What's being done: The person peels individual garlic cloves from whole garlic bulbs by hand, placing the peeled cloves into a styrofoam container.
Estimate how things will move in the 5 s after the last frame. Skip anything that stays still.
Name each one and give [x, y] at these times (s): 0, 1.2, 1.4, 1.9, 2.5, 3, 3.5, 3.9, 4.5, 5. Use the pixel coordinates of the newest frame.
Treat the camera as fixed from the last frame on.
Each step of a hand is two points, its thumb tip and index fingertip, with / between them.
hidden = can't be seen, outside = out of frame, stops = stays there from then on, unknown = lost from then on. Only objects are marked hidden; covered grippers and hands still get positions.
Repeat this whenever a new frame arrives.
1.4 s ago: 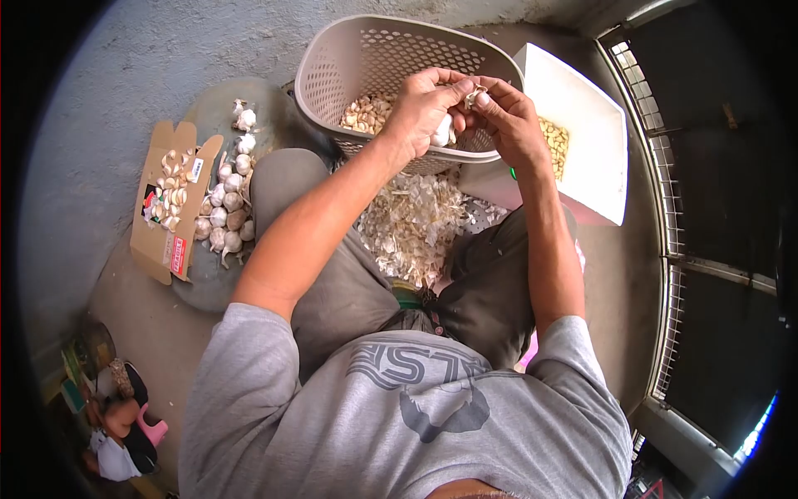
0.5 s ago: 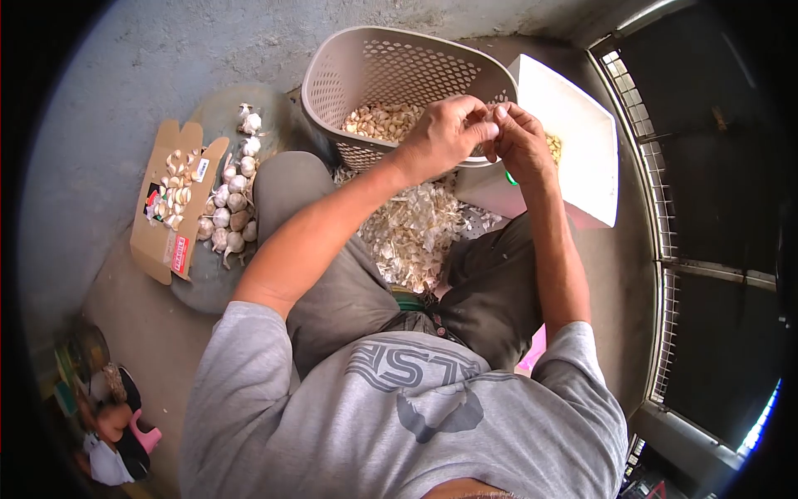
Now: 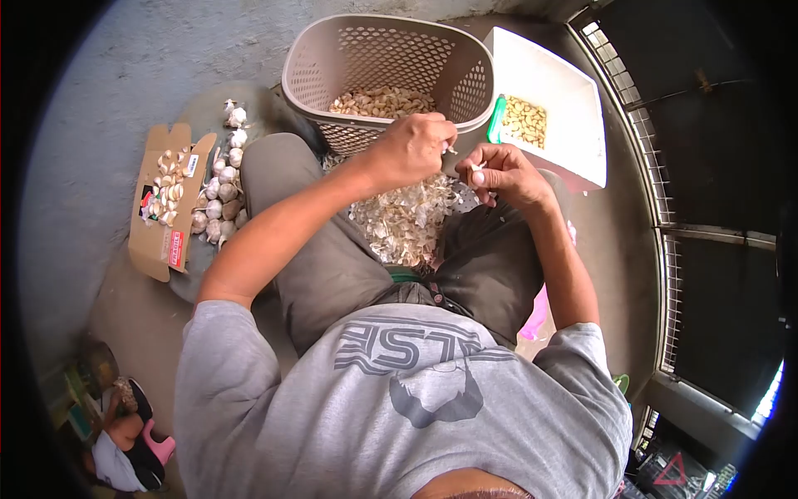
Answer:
small garlic clove cluster: [476, 170] [429, 153] [424, 148] [438, 129] [423, 129] [434, 131] [425, 127] [426, 119] [424, 128] [424, 132]
left hand: [443, 143]/[449, 142] [429, 144]/[427, 154] [423, 139]/[426, 151] [432, 129]/[429, 136] [424, 127]/[420, 133] [432, 134]/[427, 132] [422, 124]/[417, 129] [425, 116]/[423, 120] [425, 118]/[407, 138] [422, 126]/[414, 135]
right hand: [474, 172]/[465, 170] [426, 157]/[436, 151] [425, 151]/[435, 150] [436, 124]/[432, 127] [429, 124]/[426, 132] [437, 116]/[438, 134] [427, 119]/[431, 130] [430, 112]/[431, 122] [425, 116]/[429, 126] [429, 125]/[428, 131]

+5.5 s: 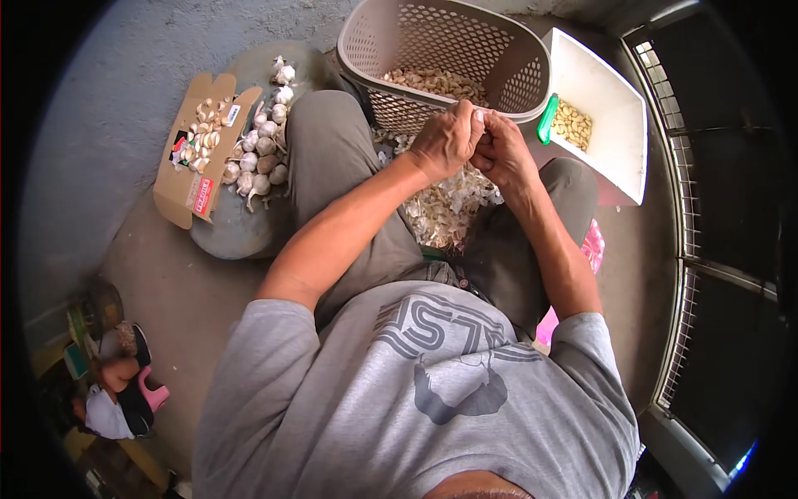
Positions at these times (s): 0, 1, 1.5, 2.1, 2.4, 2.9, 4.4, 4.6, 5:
small garlic clove cluster: [481, 116] [476, 102] [483, 105] [476, 97] [482, 109] [474, 102] [470, 107] stops
left hand: [480, 115]/[468, 117] [475, 95]/[475, 109] [480, 96]/[479, 121] [469, 96]/[472, 99] [479, 107]/[485, 101] [468, 95]/[465, 97] [469, 105]/[473, 103] [465, 105]/[469, 101] [464, 102]/[462, 104]
right hand: [480, 108]/[479, 118] [479, 99]/[476, 102] [484, 99]/[484, 105] [471, 103]/[475, 104] [479, 113]/[485, 111] [479, 114]/[474, 107] [472, 106]/[468, 107] [469, 113]/[465, 116] [467, 113]/[463, 111]

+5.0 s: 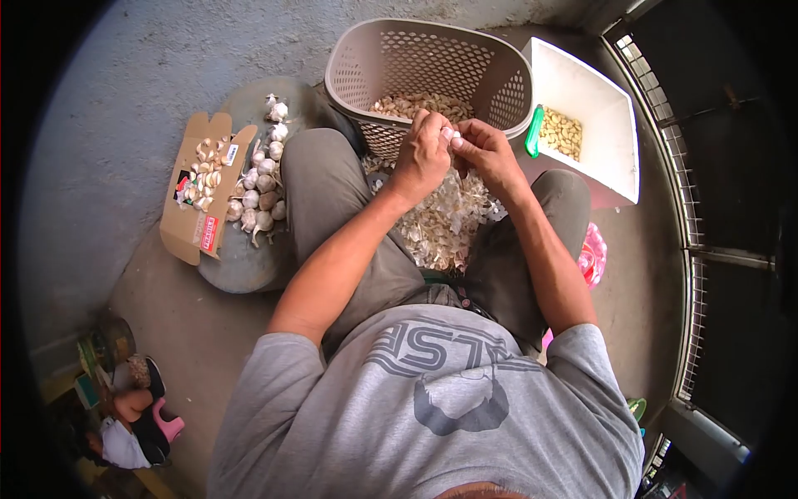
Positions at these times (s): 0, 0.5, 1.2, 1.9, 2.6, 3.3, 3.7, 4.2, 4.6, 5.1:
small garlic clove cluster: [451, 135] [454, 132] [443, 129] [434, 134] [452, 130] [469, 116] [456, 138] [482, 121] [460, 126] [459, 125]
left hand: [448, 127]/[446, 129] [451, 138]/[450, 135] [447, 127]/[451, 136] [437, 134]/[446, 134] [443, 118]/[450, 130] [433, 113]/[445, 131] [452, 125]/[464, 129] [461, 127]/[460, 128] stops
right hand: [451, 137]/[448, 136] [456, 138]/[450, 126] [446, 129]/[448, 129] [439, 134]/[443, 134] [455, 128]/[451, 122] [478, 116]/[474, 116] [455, 139]/[451, 125] [500, 100]/[479, 97] [467, 118]/[458, 108] [458, 132]/[460, 127]

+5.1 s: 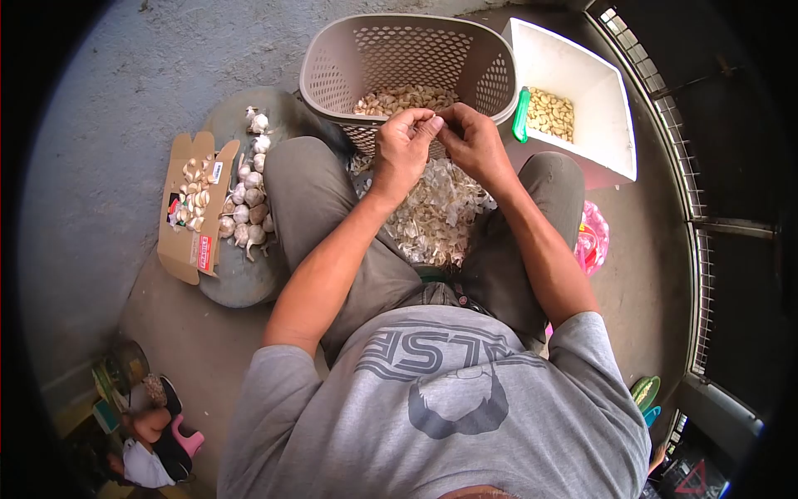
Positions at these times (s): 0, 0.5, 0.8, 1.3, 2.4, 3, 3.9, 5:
small garlic clove cluster: [438, 119] [438, 121] [438, 123] [439, 126] [434, 134] [424, 126] [434, 124] [435, 54]
left hand: [437, 118]/[437, 118] [416, 119]/[425, 129] [405, 131]/[411, 134] [436, 119]/[441, 122] [431, 125]/[434, 128] [425, 123]/[431, 127] [432, 121]/[424, 140] [432, 45]/[426, 65]
right hand: [437, 126]/[439, 120] [428, 146]/[434, 142] [418, 161]/[418, 151] [444, 124]/[437, 111] [442, 123]/[441, 127] [428, 136]/[432, 128] [438, 113]/[439, 128] [438, 46]/[445, 60]

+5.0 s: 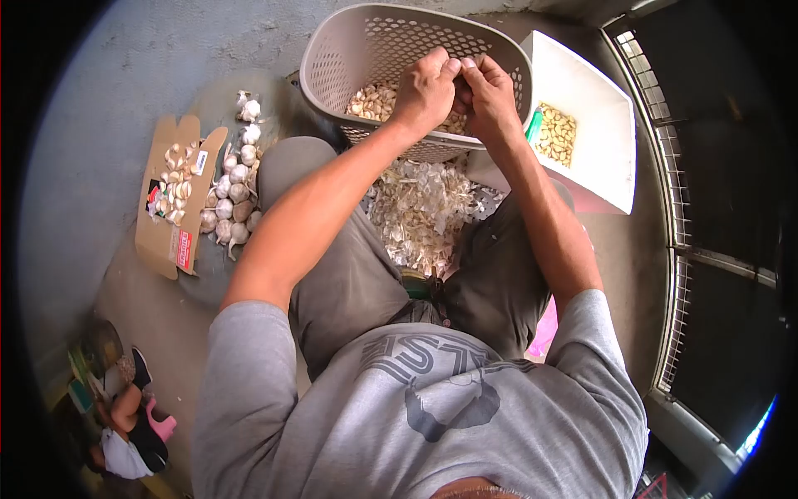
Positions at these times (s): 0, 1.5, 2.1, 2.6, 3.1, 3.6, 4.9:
small garlic clove cluster: [460, 67] [524, 116] [534, 116] [450, 50] [469, 65] hidden [464, 96]
white garlic bulb piece: hidden [491, 145] [490, 162] [426, 100] [446, 114] [468, 131] [432, 146]
gray perforated plastic basket: [414, 80] [414, 80] [414, 80] [414, 80] [414, 80] [428, 98] [419, 87]
left hand: [459, 58]/[448, 78] [522, 101]/[520, 116] [531, 116]/[525, 123] [448, 43]/[452, 51] [474, 58]/[476, 64] [521, 85]/[520, 94] [468, 92]/[471, 96]
right hand: [464, 59]/[469, 75] [540, 107]/[531, 97] [533, 114]/[530, 103] [493, 76]/[489, 67] [467, 91]/[462, 68] [526, 151]/[519, 142] [463, 97]/[459, 93]

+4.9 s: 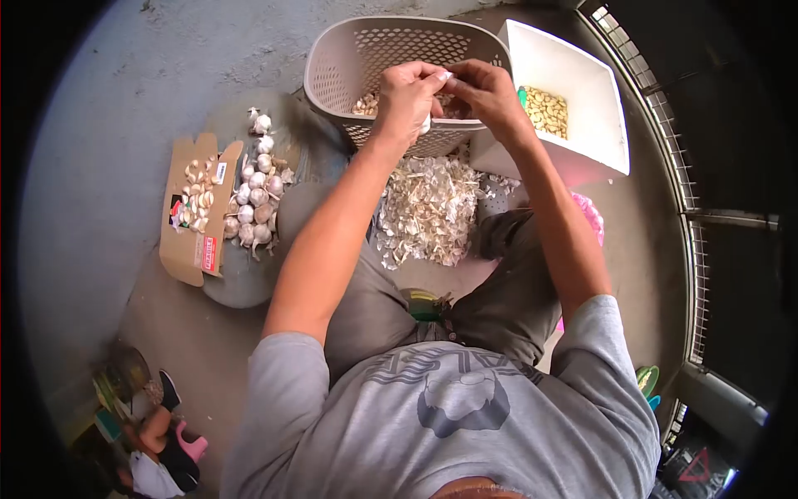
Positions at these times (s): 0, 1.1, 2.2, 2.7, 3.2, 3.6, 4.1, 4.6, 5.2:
white garlic bulb piece: [425, 122] hidden hidden hidden hidden hidden hidden [419, 102] [448, 77]
left hand: [447, 73]/[450, 76] [456, 76]/[455, 75] [451, 76]/[450, 77] [448, 69]/[448, 70] [453, 81]/[456, 78] [443, 68]/[443, 75] [452, 75]/[451, 84] [387, 47]/[412, 64] [442, 61]/[445, 79]
right hand: [444, 78]/[441, 76] [459, 67]/[459, 76] [463, 75]/[462, 85] [459, 75]/[458, 84] [468, 79]/[467, 85] [447, 125]/[445, 118] [466, 81]/[463, 79] [416, 123]/[423, 86] [456, 68]/[449, 76]

